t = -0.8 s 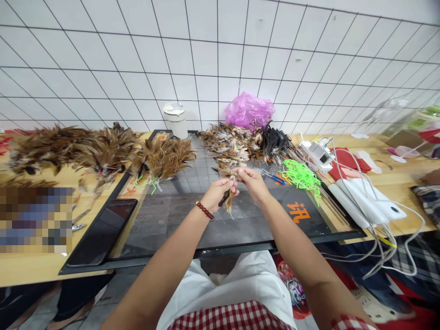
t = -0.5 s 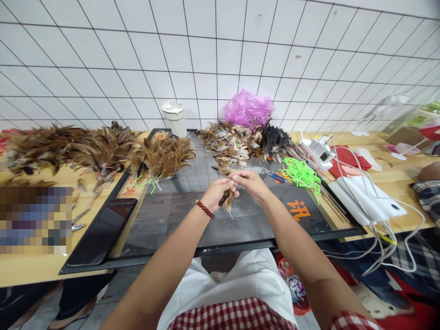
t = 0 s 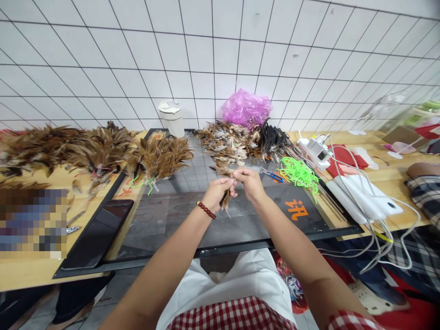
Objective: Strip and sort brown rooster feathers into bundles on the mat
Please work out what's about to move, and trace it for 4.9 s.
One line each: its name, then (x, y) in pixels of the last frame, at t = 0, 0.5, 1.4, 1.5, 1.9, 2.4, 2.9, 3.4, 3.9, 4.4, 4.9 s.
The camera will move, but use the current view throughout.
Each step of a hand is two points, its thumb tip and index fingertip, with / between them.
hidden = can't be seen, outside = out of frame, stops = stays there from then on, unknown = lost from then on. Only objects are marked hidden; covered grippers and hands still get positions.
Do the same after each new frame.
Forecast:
small bundle of brown feathers: (226, 195) (222, 189) (239, 192) (237, 194) (231, 193) (231, 193) (228, 190) (225, 201) (221, 186) (223, 194) (231, 195)
blue-handled thread snips: (272, 175) (272, 175) (259, 194) (257, 197) (250, 195) (250, 192) (254, 187) (259, 188) (271, 187) stops
left hand: (236, 180)/(235, 185) (227, 176)/(229, 180) (247, 192)/(248, 196) (244, 192)/(246, 196) (237, 192)/(241, 193) (236, 193)/(241, 192) (235, 188)/(237, 193) (234, 185)/(235, 189) (229, 174)/(230, 178) (235, 183)/(234, 187) (238, 181)/(238, 187)
right hand: (235, 171)/(236, 174) (238, 171)/(236, 168) (262, 199)/(256, 191) (260, 200)/(253, 191) (252, 197)/(247, 190) (249, 194)/(247, 187) (253, 189)/(251, 185) (258, 186)/(258, 183) (245, 177)/(242, 174) (233, 179)/(229, 179) (240, 172)/(238, 177)

